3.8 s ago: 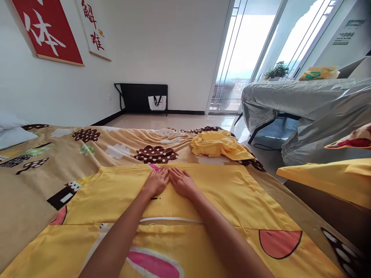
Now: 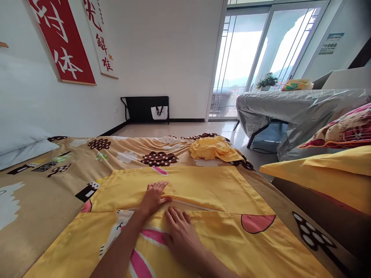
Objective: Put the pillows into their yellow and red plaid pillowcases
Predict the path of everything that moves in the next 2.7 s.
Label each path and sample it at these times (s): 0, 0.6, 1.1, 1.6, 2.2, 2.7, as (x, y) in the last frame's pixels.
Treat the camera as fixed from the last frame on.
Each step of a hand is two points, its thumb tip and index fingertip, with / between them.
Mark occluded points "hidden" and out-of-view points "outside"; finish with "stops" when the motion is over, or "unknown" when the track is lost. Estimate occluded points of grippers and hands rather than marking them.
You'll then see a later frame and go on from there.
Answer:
yellow rabbit-print pillowcase: (171, 225) (172, 224) (173, 225) (172, 225) (175, 225) (178, 222)
left hand: (171, 197)/(169, 183) (167, 192)/(166, 184) (168, 196)/(171, 198) (174, 196)/(177, 197) (175, 191)/(174, 198) (181, 185)/(171, 191)
right hand: (164, 233)/(163, 214) (161, 247)/(162, 248) (159, 251)/(163, 254) (159, 261)/(164, 264) (154, 273)/(158, 265) (156, 274)/(158, 266)

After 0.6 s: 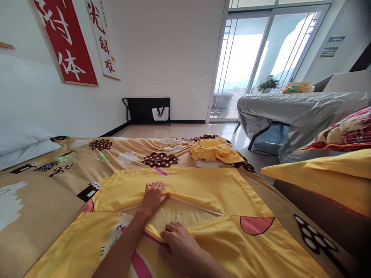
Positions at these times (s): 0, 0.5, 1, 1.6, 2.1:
left hand: (168, 193)/(167, 185) (169, 197)/(172, 199) (175, 198)/(178, 198) (176, 192)/(175, 200) (182, 186)/(172, 193)
right hand: (162, 248)/(163, 250) (160, 253)/(163, 256) (160, 262)/(164, 266) (155, 274)/(159, 267) (157, 276)/(158, 268)

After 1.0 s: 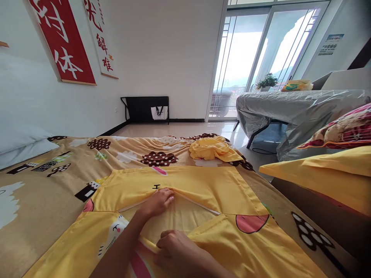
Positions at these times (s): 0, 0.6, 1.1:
left hand: (174, 197)/(176, 197) (174, 191)/(173, 198) (180, 185)/(171, 191)
right hand: (158, 261)/(162, 264) (153, 273)/(157, 265) (155, 274)/(157, 266)

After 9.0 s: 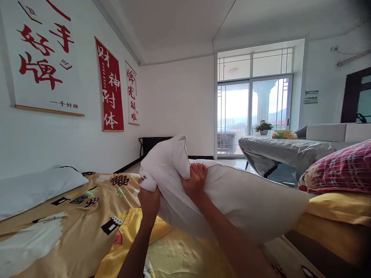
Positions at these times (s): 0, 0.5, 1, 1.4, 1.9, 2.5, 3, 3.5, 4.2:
white pillow: (220, 197) (211, 200) (209, 204) (208, 198) (215, 188) (213, 196) (212, 200) (204, 189) (200, 193)
left hand: (156, 184)/(150, 179) (164, 186)/(154, 184) (158, 186)/(151, 181) (157, 184)/(149, 186) (148, 180)/(145, 178) (179, 166)/(181, 173) (179, 190)/(192, 189) (185, 200)/(197, 171) (176, 177)/(180, 174)
right hand: (185, 170)/(184, 173) (184, 176)/(180, 169) (158, 217)/(171, 185) (165, 201)/(171, 178) (192, 187)/(202, 165) (199, 192)/(217, 169) (195, 190)/(195, 188) (190, 178)/(197, 183) (187, 195)/(188, 179)

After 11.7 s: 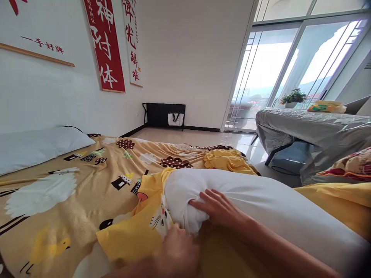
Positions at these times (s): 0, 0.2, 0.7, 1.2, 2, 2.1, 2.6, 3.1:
yellow rabbit-print pillowcase: (162, 236) (161, 233) (170, 215) (160, 207) (154, 206) (153, 206) (156, 200) (157, 197)
white pillow: (252, 208) (253, 216) (246, 211) (235, 209) (228, 206) (227, 205) (228, 204) (224, 198)
left hand: (197, 265)/(190, 262) (212, 244)/(202, 245) (190, 192)/(189, 200) (155, 215)/(152, 217) (184, 238)/(175, 249) (171, 234)/(160, 245) (141, 184)/(138, 189) unknown
right hand: (203, 206)/(189, 203) (190, 218)/(180, 210) (177, 186)/(179, 186) (170, 196)/(173, 199) (165, 193)/(167, 196) (167, 201)/(167, 200) (170, 197)/(171, 197) (187, 216)/(179, 209)

